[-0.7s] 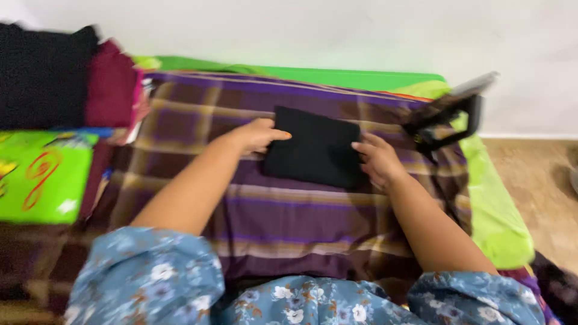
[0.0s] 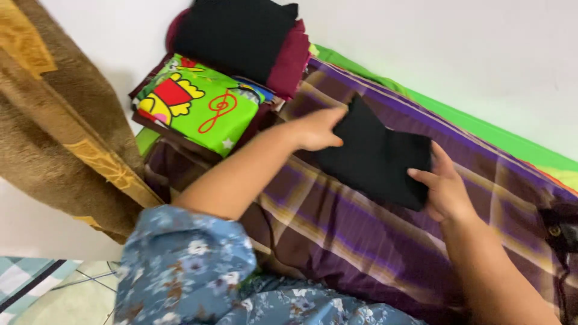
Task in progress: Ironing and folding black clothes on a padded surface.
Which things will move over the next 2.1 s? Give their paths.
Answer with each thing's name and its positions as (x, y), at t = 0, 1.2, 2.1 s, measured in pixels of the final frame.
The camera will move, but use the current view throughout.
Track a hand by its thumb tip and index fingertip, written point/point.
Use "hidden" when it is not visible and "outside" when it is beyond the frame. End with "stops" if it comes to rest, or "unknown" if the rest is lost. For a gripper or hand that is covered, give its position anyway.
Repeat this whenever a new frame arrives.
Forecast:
folded black garment: (375, 158) (200, 105) (203, 114)
left hand: (339, 144)/(348, 115) (169, 69)/(143, 70) (284, 150)/(275, 104)
right hand: (413, 172)/(428, 141) (236, 119)/(257, 105) (335, 195)/(337, 157)

